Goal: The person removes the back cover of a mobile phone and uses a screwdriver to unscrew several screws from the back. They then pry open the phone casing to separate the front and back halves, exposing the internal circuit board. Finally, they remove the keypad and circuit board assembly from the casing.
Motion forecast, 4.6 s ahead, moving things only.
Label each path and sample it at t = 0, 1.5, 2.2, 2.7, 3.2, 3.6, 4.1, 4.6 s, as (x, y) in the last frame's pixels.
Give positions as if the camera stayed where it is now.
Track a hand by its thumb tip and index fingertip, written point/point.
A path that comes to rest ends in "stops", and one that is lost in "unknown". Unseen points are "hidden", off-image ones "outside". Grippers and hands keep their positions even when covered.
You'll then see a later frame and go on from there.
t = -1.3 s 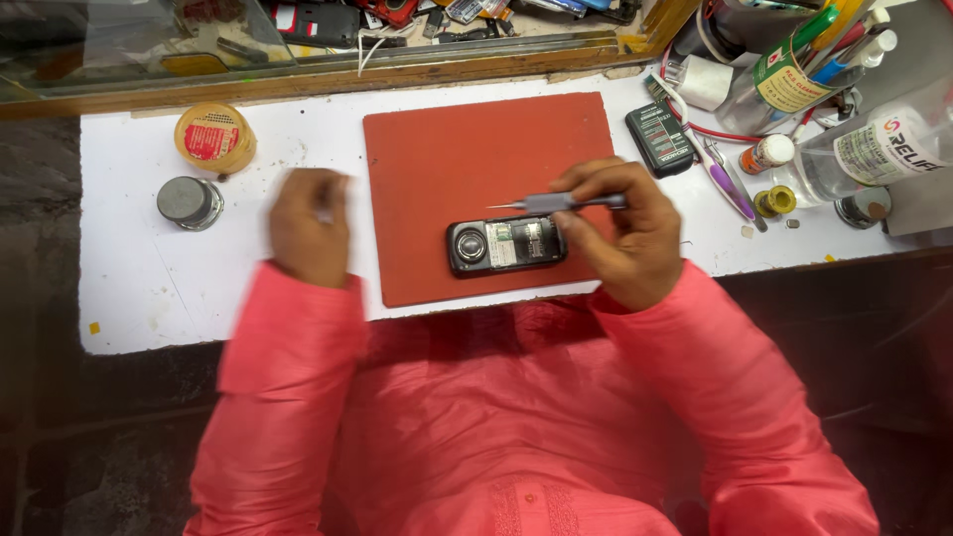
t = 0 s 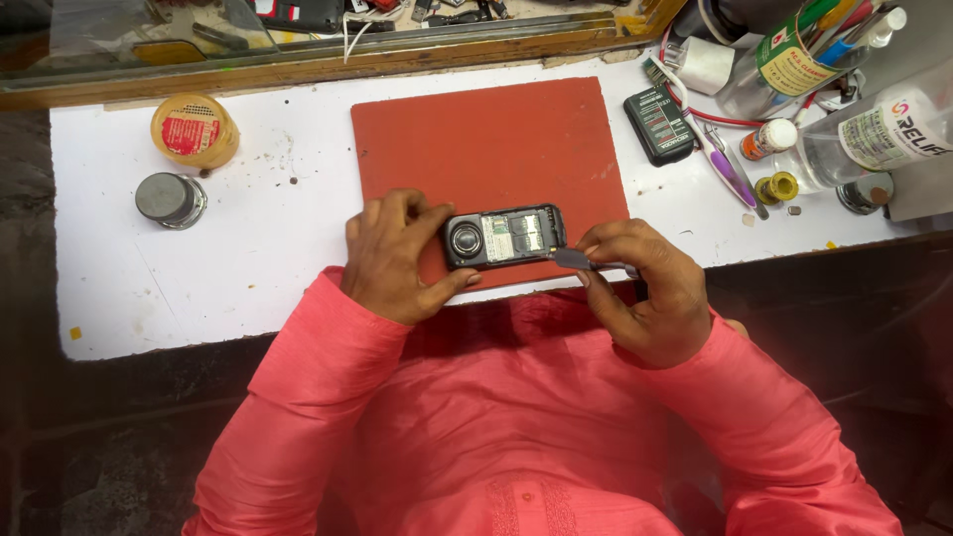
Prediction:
gray precision screwdriver: (582, 261) (541, 267) (529, 262) (538, 264) (547, 262) (550, 260) (562, 266) (556, 268)
right hand: (584, 273)/(596, 251) (544, 297)/(529, 270) (543, 279)/(529, 251) (546, 293)/(534, 262) (535, 279)/(549, 255) (573, 283)/(559, 270) (578, 282)/(581, 267) (573, 285)/(574, 269)

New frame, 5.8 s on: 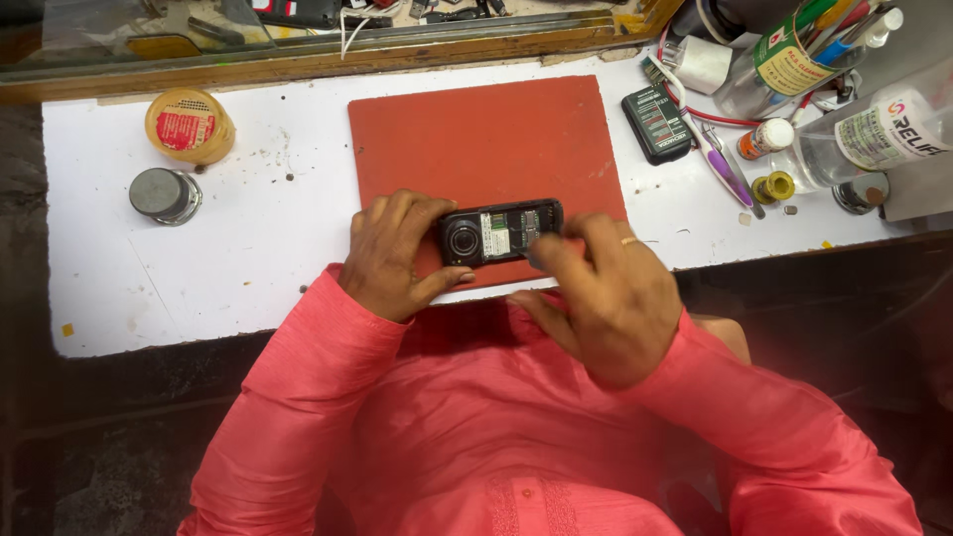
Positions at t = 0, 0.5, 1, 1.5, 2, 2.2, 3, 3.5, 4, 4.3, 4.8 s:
gray precision screwdriver: (538, 256) (542, 264) (566, 260) (611, 240) (619, 241) (619, 240) (616, 240) (642, 235) (649, 229) stops
left hand: (471, 276)/(449, 205) (470, 277)/(449, 206) (470, 277)/(445, 204) (501, 277)/(493, 244) (503, 249)/(493, 249) (499, 241)/(490, 244) (488, 240)/(484, 243) (433, 201)/(430, 199) (266, 178)/(253, 183) (247, 165)/(247, 168) (240, 170)/(245, 169)
right hand: (533, 290)/(540, 244) (552, 288)/(549, 274) (589, 278)/(582, 273) (617, 254)/(623, 246) (626, 255)/(631, 249) (625, 257)/(631, 250) (623, 257)/(630, 249) (644, 251)/(655, 243) (650, 246)/(664, 237) stops

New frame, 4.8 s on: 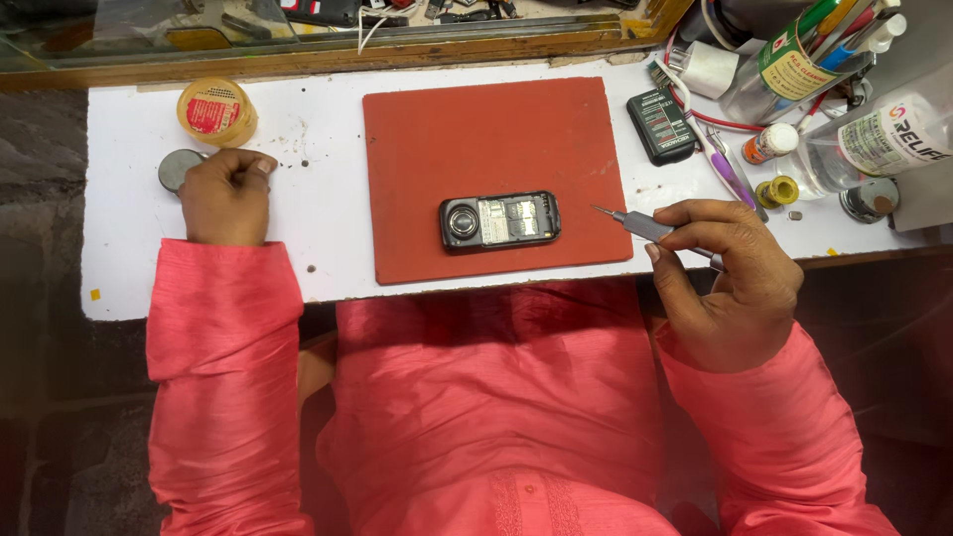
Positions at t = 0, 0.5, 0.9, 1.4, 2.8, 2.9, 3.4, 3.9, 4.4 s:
gray precision screwdriver: (657, 231) (638, 238) (619, 250) (601, 254) (574, 230) (573, 227) (567, 233) (584, 235) (591, 234)
left hand: (265, 162)/(269, 162) (425, 250)/(389, 189) (467, 269)/(446, 199) stops
right hand: (654, 247)/(670, 237) (637, 245)/(659, 228) (621, 259)/(631, 235) (605, 263)/(609, 239) (568, 239)/(568, 222) (556, 244)/(568, 206) (555, 249)/(560, 217) (585, 247)/(578, 228) (617, 253)/(607, 236)

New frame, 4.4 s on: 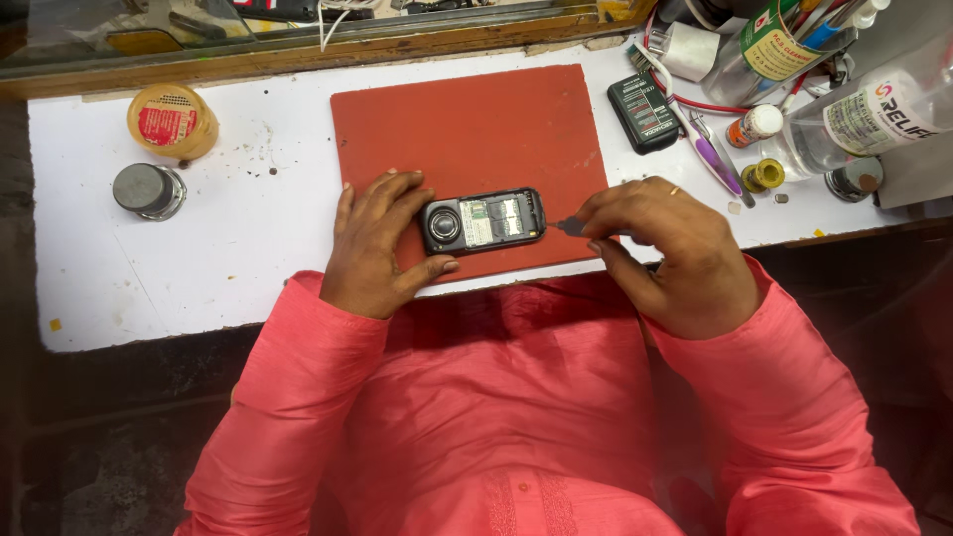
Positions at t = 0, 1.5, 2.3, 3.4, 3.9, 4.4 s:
gray precision screwdriver: (578, 226) (643, 206) (619, 215) (525, 268) (509, 278) (472, 267)
left hand: (455, 267)/(428, 194) (252, 181)/(241, 171) (451, 273)/(427, 198) (464, 268)/(434, 199) (472, 273)/(442, 200) (470, 265)/(443, 193)
right hand: (605, 244)/(594, 228) (638, 219)/(673, 205) (619, 229)/(637, 209) (529, 279)/(545, 265) (510, 288)/(520, 276) (476, 276)/(472, 255)

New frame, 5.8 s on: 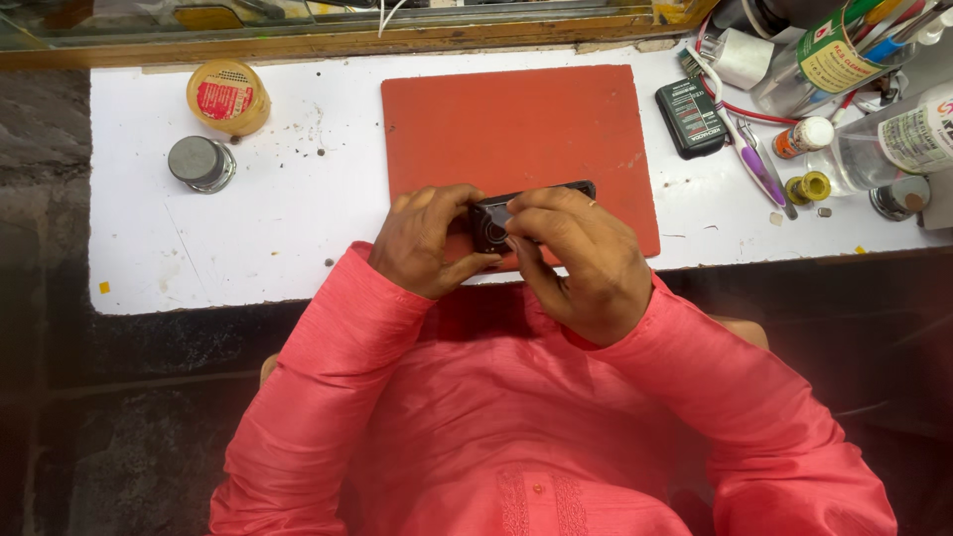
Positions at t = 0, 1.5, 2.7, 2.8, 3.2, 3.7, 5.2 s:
black mobile phone: (530, 213) (507, 209) (511, 158) (515, 153) (518, 155) (521, 156) (530, 139)
gray precision screwdriver: (512, 238) (797, 112) (754, 132) stops
left hand: (500, 265)/(477, 195) (481, 249)/(455, 182) (474, 101)/(460, 103) (483, 93)/(469, 98) (492, 92)/(496, 81) (490, 95)/(504, 85) (519, 186)/(497, 62)
right hand: (517, 239)/(517, 222) (783, 131)/(798, 108) (556, 202)/(541, 166) (557, 203)/(542, 170) (552, 210)/(547, 180) (552, 208)/(549, 189) (532, 200)/(550, 199)

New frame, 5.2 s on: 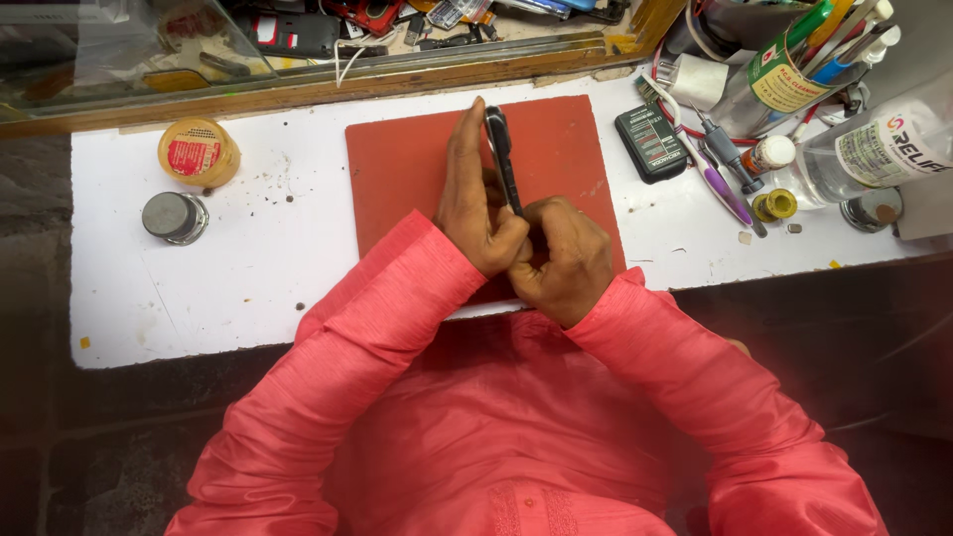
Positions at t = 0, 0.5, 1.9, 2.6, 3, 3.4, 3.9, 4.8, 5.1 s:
black mobile phone: (505, 167) (507, 165) (509, 166) (510, 167) (516, 169) (517, 169) (514, 169) (506, 187) (508, 186)
left hand: (500, 212)/(466, 96) (499, 217)/(478, 96) (500, 216)/(484, 93) (501, 226)/(482, 102) (509, 230)/(489, 108) (510, 229)/(493, 112) (498, 202)/(486, 105) (494, 171)/(491, 115) (493, 181)/(491, 128)
right hand: (512, 225)/(529, 224) (508, 225)/(526, 222) (504, 239)/(517, 199) (518, 234)/(519, 165) (523, 232)/(528, 158) (514, 231)/(535, 164) (512, 224)/(530, 166) (521, 242)/(515, 174) (517, 249)/(516, 177)

